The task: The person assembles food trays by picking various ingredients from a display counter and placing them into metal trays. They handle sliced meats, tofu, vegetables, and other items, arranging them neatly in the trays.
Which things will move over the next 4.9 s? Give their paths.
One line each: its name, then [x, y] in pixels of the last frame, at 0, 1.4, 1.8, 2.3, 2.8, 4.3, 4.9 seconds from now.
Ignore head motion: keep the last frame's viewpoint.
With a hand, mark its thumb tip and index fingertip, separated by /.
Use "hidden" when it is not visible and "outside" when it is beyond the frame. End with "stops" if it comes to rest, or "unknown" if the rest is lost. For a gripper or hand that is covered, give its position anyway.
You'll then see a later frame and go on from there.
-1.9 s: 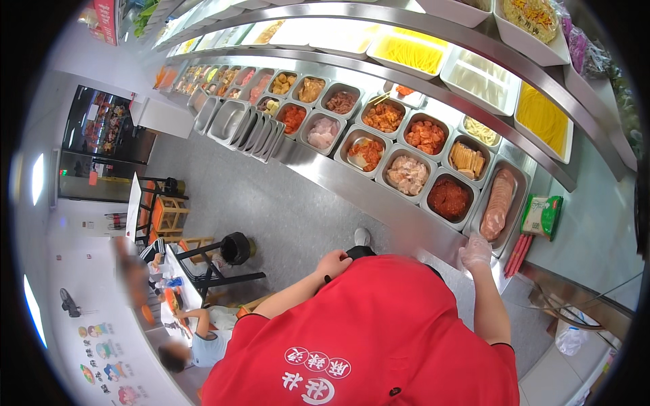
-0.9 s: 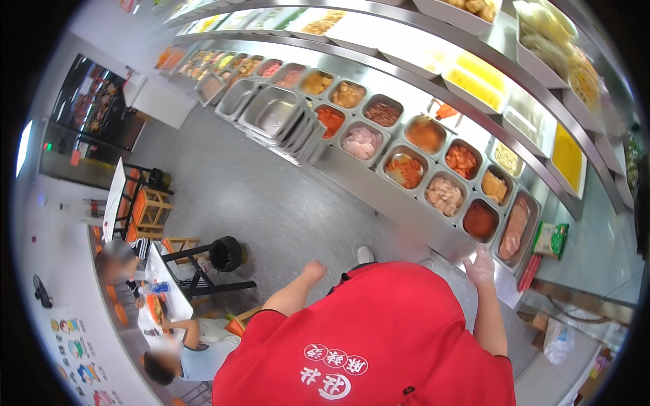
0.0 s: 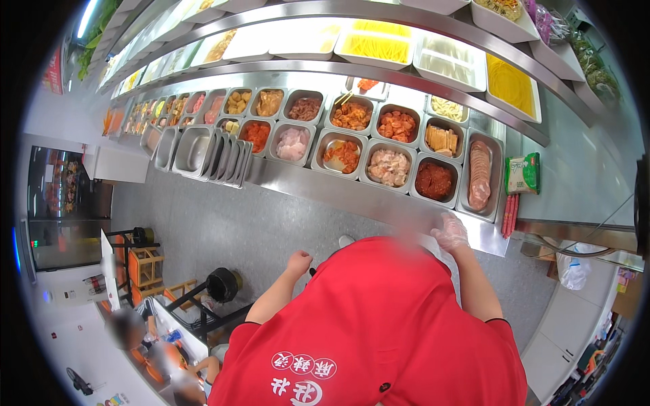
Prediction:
left hand: [311, 258]/[309, 257] [287, 269]/[289, 265] [287, 272]/[290, 271] [289, 267]/[292, 265] [288, 256]/[288, 254] [348, 144]/[350, 143] [348, 143]/[349, 141]
right hand: [434, 232]/[446, 214] [395, 236]/[405, 221] [394, 216]/[403, 204] [387, 184]/[393, 177] [399, 153]/[404, 151] [456, 178]/[455, 164] [456, 177]/[455, 165]

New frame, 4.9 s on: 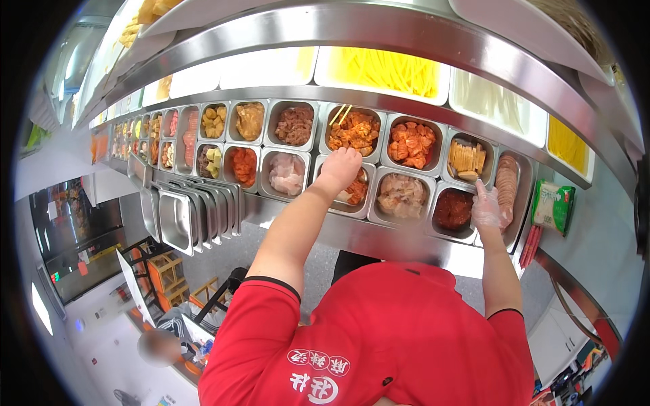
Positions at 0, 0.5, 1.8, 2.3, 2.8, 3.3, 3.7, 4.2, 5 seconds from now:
left hand: [352, 165]/[353, 161] [342, 165]/[345, 160] [384, 176]/[383, 165] [385, 173]/[382, 165] [380, 173]/[382, 167] [384, 176]/[382, 167] [382, 177]/[379, 169] [375, 176]/[380, 167] [376, 175]/[382, 164]
right hand: [479, 198]/[479, 181] [481, 199]/[478, 182] [478, 201]/[477, 180] [478, 203]/[475, 183] [483, 192]/[484, 175] [487, 149]/[493, 145] [487, 155]/[492, 151] [459, 162]/[458, 145] [451, 164]/[455, 144]

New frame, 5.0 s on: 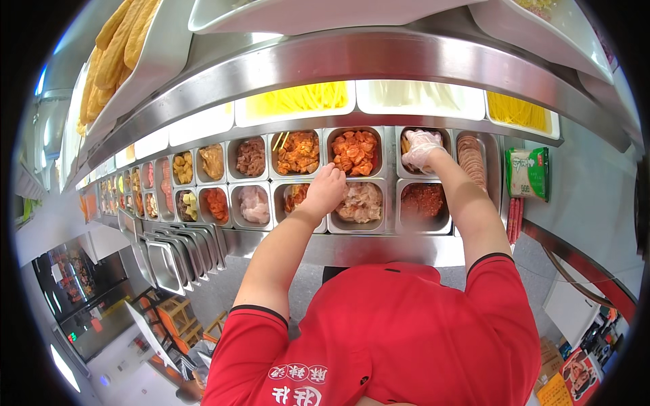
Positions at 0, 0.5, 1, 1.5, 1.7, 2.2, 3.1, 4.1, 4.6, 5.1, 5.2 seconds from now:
right hand: [408, 159]/[410, 138] [409, 163]/[417, 144] [413, 163]/[419, 145] [414, 161]/[426, 147] [416, 162]/[426, 146] [413, 162]/[424, 144] [417, 156]/[421, 136] [441, 205]/[453, 200] [437, 202]/[448, 202] [431, 206]/[444, 205] [430, 206]/[445, 205]

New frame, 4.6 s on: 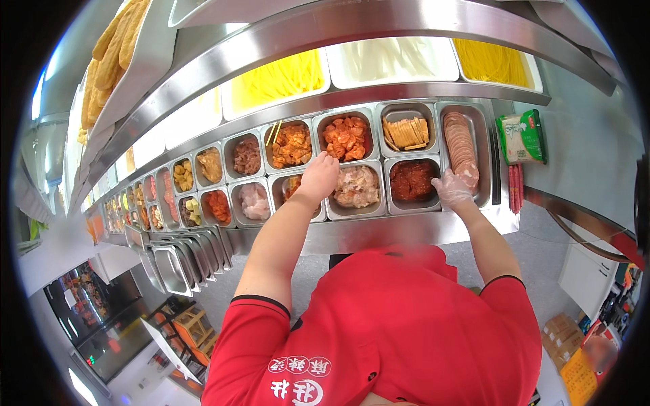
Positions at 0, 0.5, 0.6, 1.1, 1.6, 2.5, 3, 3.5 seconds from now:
left hand: [329, 172]/[333, 165] [330, 173]/[331, 165] [330, 174]/[332, 165] [333, 172]/[336, 155] [337, 185]/[343, 166] [332, 238]/[332, 223] [333, 247]/[331, 232] [333, 247]/[329, 231]
right hand: [434, 180]/[446, 179] [429, 184]/[443, 182] [428, 184]/[443, 182] [438, 174]/[444, 177] [444, 169]/[451, 172] [488, 153]/[489, 147] stops

